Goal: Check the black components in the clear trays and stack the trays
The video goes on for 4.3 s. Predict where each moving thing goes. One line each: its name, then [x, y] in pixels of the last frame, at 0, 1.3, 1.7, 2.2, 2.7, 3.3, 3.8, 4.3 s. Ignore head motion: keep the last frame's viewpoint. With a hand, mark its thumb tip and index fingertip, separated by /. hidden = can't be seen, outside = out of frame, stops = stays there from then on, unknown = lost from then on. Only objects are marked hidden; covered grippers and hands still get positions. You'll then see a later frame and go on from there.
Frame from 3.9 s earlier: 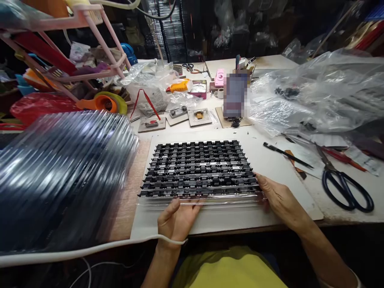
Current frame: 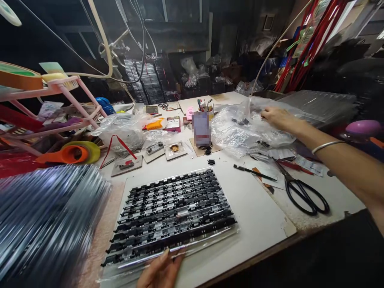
small black component: hidden [232, 191] [215, 200] hidden hidden hidden hidden hidden
right hand: [259, 118]/[260, 117] [236, 193]/[233, 186] [221, 200]/[216, 198] [229, 197]/[221, 197] [240, 201]/[226, 196] [206, 257]/[195, 240] [234, 211]/[224, 210] [235, 205]/[228, 202]

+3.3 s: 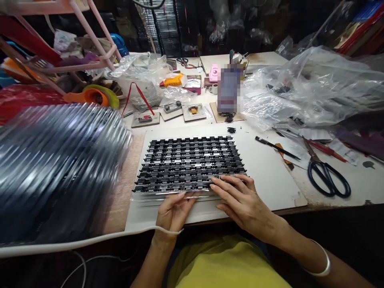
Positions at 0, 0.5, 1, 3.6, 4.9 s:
left hand: [184, 191]/[179, 182] [181, 191]/[173, 196] [132, 192]/[139, 191] [144, 188]/[148, 180] [135, 193]/[146, 191]
right hand: [219, 201]/[211, 187] [250, 173]/[240, 171] [252, 169]/[244, 165] [253, 166]/[248, 164] [254, 170]/[247, 172]

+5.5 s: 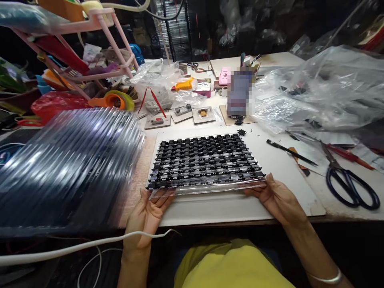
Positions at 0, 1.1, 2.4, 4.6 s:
clear tray of black components: [205, 162] [201, 161] [203, 157] [199, 174]
left hand: [147, 190]/[155, 188] [146, 190]/[156, 184] [140, 184]/[147, 182] [132, 230]/[128, 216]
right hand: [265, 173]/[252, 178] [272, 169]/[252, 178] [276, 165]/[256, 175] [249, 158]/[241, 152]

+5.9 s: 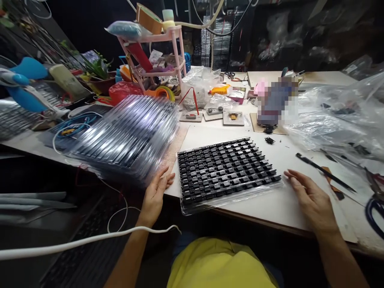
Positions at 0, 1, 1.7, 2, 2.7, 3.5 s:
clear tray of black components: [225, 172] [228, 169] [231, 162] [232, 162] [233, 160] [231, 167]
left hand: [166, 177]/[167, 168] [181, 157]/[179, 152] [178, 148]/[176, 138] [178, 147]/[174, 137] [179, 147]/[173, 136] [189, 149]/[186, 139]
right hand: [294, 179]/[289, 170] [290, 175]/[282, 169] [297, 155]/[288, 147] [306, 155]/[294, 147] [310, 155]/[294, 149] [291, 156]/[278, 153]

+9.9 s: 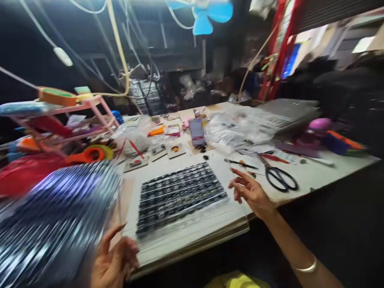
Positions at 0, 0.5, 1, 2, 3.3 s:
empty clear ribbed plastic tray: [180, 218] [173, 205] [102, 202] [175, 215] [187, 200]
left hand: [128, 241]/[123, 227] [110, 250]/[107, 244] [150, 231]/[144, 237] [113, 242]/[111, 232] [142, 221]/[143, 208]
right hand: [233, 183]/[230, 169] [234, 183]/[224, 175] [167, 219]/[168, 199] [221, 201]/[217, 187] [224, 184]/[212, 178]

